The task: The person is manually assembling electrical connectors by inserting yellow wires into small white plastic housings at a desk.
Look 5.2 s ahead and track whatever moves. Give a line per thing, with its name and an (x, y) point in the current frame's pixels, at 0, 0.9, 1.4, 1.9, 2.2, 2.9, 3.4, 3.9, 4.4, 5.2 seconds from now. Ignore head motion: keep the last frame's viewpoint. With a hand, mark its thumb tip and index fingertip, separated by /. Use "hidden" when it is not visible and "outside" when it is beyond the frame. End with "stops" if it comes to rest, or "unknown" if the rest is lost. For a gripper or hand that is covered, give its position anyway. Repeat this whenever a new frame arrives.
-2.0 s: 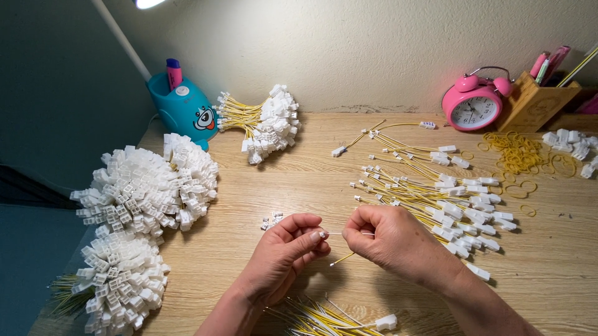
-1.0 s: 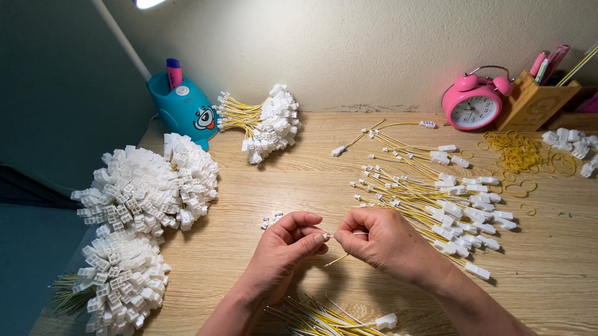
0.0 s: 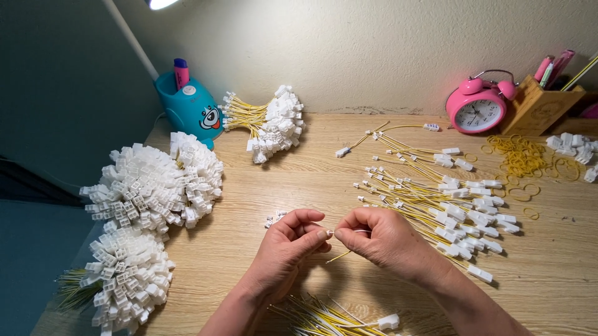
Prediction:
yellow and white wire pair with plug: (361, 237) (359, 236) (360, 235) (353, 233) (351, 225) (365, 228) (365, 225) (366, 225) (364, 228) (364, 235)
small white connector housing: (330, 232) (329, 234) (329, 234) (320, 225) (319, 224) (322, 227) (324, 228) (324, 227) (323, 228) (328, 235)
left hand: (325, 233)/(322, 219) (326, 235)/(324, 223) (325, 234)/(320, 221) (317, 226)/(313, 216) (315, 224)/(311, 215) (318, 227)/(314, 217) (319, 229)/(316, 218) (319, 229)/(316, 218) (318, 231)/(314, 217) (322, 236)/(320, 222)
right hand: (339, 235)/(340, 243) (334, 234)/(343, 246) (336, 231)/(342, 240) (340, 232)/(333, 236) (342, 234)/(337, 238) (339, 231)/(346, 233) (340, 226)/(348, 231) (341, 225)/(348, 228) (337, 232)/(342, 229) (337, 235)/(342, 238)

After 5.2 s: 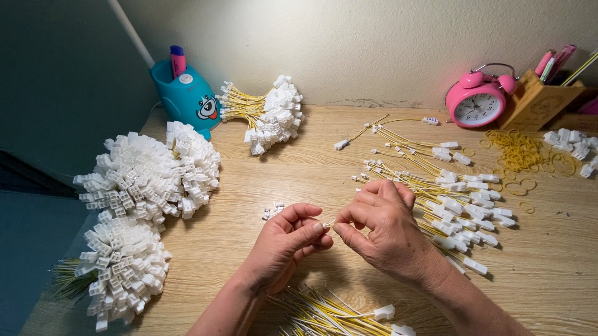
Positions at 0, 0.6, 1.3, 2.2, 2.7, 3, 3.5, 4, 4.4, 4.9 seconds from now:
yellow and white wire pair with plug: (362, 227) (360, 227) (362, 230) (358, 225) (382, 225) (382, 225) (382, 225) hidden hidden hidden
yellow and white wire pair with plug: hidden hidden hidden hidden (352, 319) (365, 307) (378, 213) (308, 203) (331, 222) (321, 216)
left hand: (320, 227)/(318, 213) (320, 225)/(317, 213) (323, 230)/(322, 214) (325, 227)/(325, 212) (337, 240)/(340, 222) (365, 294)/(374, 279) (324, 228)/(326, 198) (335, 218)/(336, 228) (287, 191)/(290, 204) (310, 208)/(316, 219)
right hand: (335, 226)/(340, 229) (332, 227)/(338, 229) (340, 237)/(345, 243) (335, 230)/(340, 237) (379, 321)/(374, 301) (386, 308)/(390, 304) (430, 251)/(427, 251) (355, 233)/(357, 235) (374, 246)/(374, 249) (317, 212)/(317, 219)

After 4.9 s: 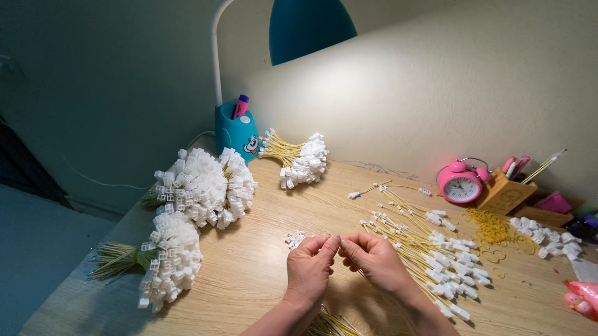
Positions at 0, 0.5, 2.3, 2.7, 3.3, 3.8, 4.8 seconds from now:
yellow and white wire pair with plug: (344, 246) (351, 253) hidden (329, 269) (362, 262) (370, 259) (374, 260)
left hand: (337, 237)/(340, 247) (326, 221)/(322, 218) unknown

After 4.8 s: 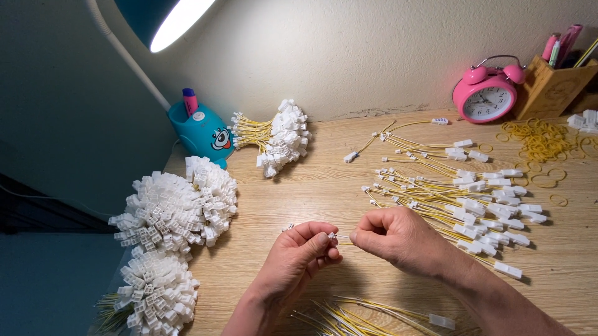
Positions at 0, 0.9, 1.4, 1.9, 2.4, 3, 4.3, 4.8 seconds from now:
yellow and white wire pair with plug: (364, 239) (365, 244) (364, 243) (365, 243) (364, 243) (367, 243) (378, 238) (367, 238)
right hand: (354, 237)/(368, 251) (356, 243)/(366, 252) (353, 240)/(363, 251) (352, 241)/(361, 250) (348, 242)/(356, 250) (348, 243)/(356, 251) (366, 241)/(368, 249) (355, 246)/(357, 250)

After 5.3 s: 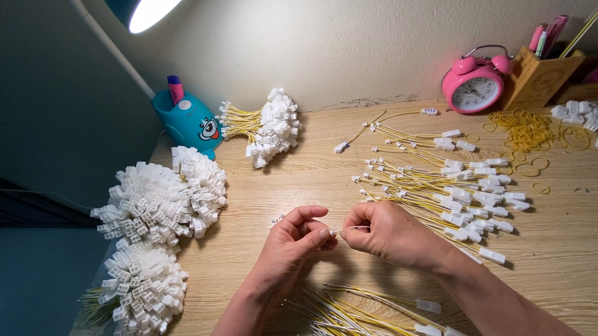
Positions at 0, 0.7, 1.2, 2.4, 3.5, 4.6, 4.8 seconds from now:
yellow and white wire pair with plug: (359, 229) (360, 227) (362, 227) hidden (345, 207) stops
small white connector housing: (333, 232) (333, 230) (335, 230) hidden (331, 200) stops
yellow and white wire pair with plug: hidden hidden hidden (372, 244) (362, 236) (351, 230) (353, 228)
left hand: (326, 232)/(326, 214) (326, 229)/(324, 212) (329, 232)/(326, 213) (328, 231)/(333, 221) (305, 209)/(313, 216) (324, 223)/(315, 212) (325, 226)/(316, 215)
right hand: (347, 237)/(351, 242) (341, 235)/(345, 238) (340, 234)/(342, 239) (406, 264)/(411, 273) (394, 250)/(395, 257) (334, 225)/(335, 230) (339, 219)/(341, 228)

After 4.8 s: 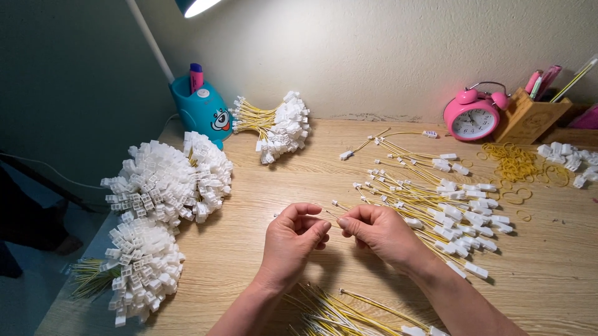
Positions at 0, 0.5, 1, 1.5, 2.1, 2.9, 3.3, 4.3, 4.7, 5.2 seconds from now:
small white connector housing: hidden hidden (302, 218) (317, 212) (326, 218) stops
left hand: (328, 225)/(320, 214) (311, 218)/(309, 213) (311, 219)/(310, 215) (317, 213)/(316, 207) (325, 220)/(327, 212) stops
right hand: (341, 221)/(342, 230) (337, 231)/(336, 233) (338, 232)/(337, 232) (346, 219)/(344, 224) (345, 224)/(347, 231) (350, 226)/(352, 231) (351, 225)/(354, 234) (356, 224)/(356, 231) stops

